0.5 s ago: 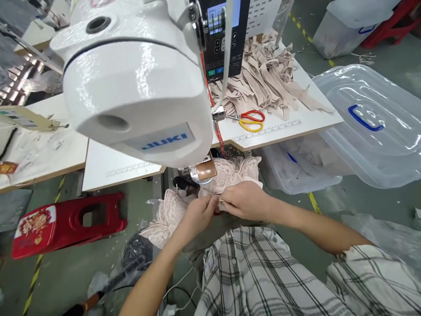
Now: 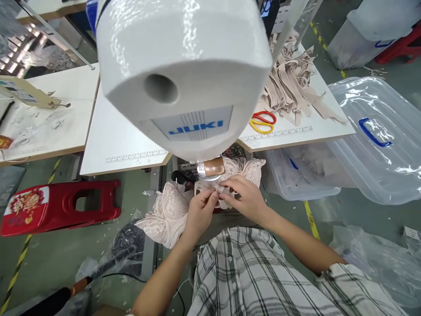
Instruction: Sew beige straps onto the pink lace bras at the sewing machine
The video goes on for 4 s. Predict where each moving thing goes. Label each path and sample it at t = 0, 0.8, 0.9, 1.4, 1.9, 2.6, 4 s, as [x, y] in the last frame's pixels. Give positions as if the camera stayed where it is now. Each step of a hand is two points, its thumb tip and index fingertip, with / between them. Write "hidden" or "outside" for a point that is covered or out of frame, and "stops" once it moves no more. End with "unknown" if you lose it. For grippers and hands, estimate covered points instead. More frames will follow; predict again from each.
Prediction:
pink lace bra: [218, 191] [224, 190] [224, 190] [209, 195] [209, 196] [202, 198] [206, 192]
red and yellow scissors: [260, 122] [256, 119] [253, 121] [248, 203] [243, 204] [233, 206] hidden
left hand: [218, 192]/[220, 203] [216, 189]/[213, 201] [216, 190]/[214, 201] [208, 189]/[209, 195] [204, 195]/[206, 201] [200, 189]/[200, 201] [210, 192]/[213, 205]
right hand: [221, 193]/[219, 187] [260, 130]/[255, 121] [262, 122]/[258, 115] [249, 211]/[246, 198] [242, 209]/[238, 201] [235, 214]/[230, 199] [236, 172]/[233, 164]

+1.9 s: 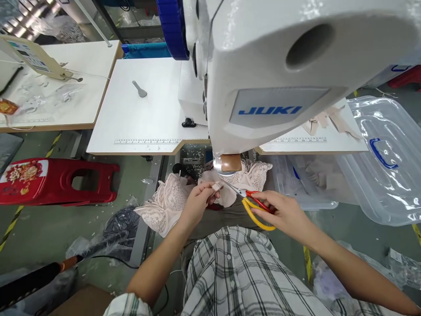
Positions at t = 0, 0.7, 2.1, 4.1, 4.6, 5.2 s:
pink lace bra: [222, 190] [216, 191] [223, 186] [229, 177] [234, 180] [227, 169]
red and yellow scissors: [252, 203] [244, 204] hidden hidden hidden [286, 126]
left hand: [218, 189]/[219, 195] [216, 181]/[213, 194] [228, 185]/[228, 200] [227, 183]/[225, 162] [227, 183]/[225, 161] [224, 182]/[222, 163]
right hand: [254, 208]/[249, 200] [246, 212]/[242, 197] [252, 171]/[250, 162] unknown

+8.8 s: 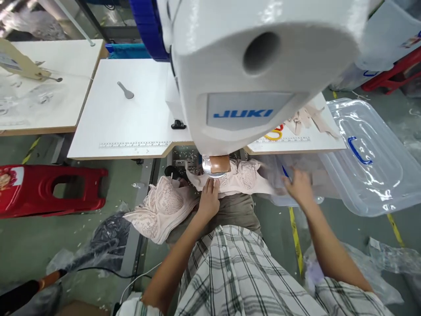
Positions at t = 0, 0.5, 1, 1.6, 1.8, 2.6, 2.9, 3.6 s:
pink lace bra: [234, 180] [228, 173] stops
pink lace bra: [163, 209] [154, 208] [267, 239] [352, 204] [344, 199] [341, 215] [319, 217] [332, 220]
left hand: [217, 192]/[221, 179] [138, 228]/[138, 240] [218, 202]/[215, 206] [249, 191]/[238, 203] [248, 190]/[237, 203] [247, 194]/[236, 206] [242, 195]/[233, 207] [239, 190]/[239, 183]
right hand: [278, 170]/[281, 162] [220, 176]/[221, 167] [230, 241]/[235, 239] [279, 92]/[277, 89] [273, 91]/[271, 90] [282, 107]/[279, 110] [269, 98]/[269, 94] [299, 85]/[295, 104]

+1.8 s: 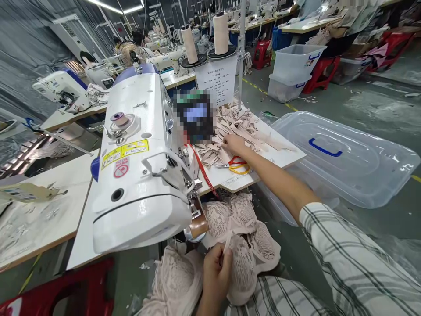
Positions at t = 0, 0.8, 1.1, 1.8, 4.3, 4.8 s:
pink lace bra: [249, 259] [250, 266] [250, 267] [243, 271] [202, 273] [202, 278]
left hand: [229, 247]/[229, 262] [232, 251]/[229, 267] [229, 252]/[229, 268] [222, 250]/[224, 238] [192, 236]/[199, 226] [193, 235]/[199, 227]
right hand: [223, 145]/[223, 144] [233, 155]/[234, 156] [222, 152]/[222, 148] [227, 148]/[233, 159] unknown

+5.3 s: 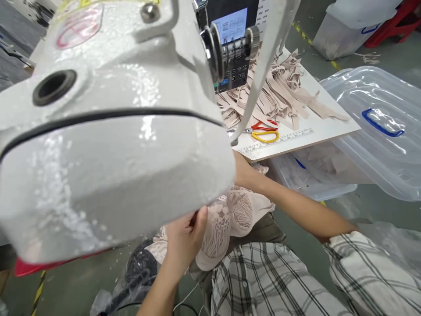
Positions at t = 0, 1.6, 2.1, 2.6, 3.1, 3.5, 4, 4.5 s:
pink lace bra: [225, 222] [235, 227] [226, 235] [215, 244] [229, 235] stops
left hand: [200, 208]/[207, 206] [208, 245]/[206, 235] unknown
right hand: [206, 166]/[207, 166] [250, 107]/[248, 113] unknown

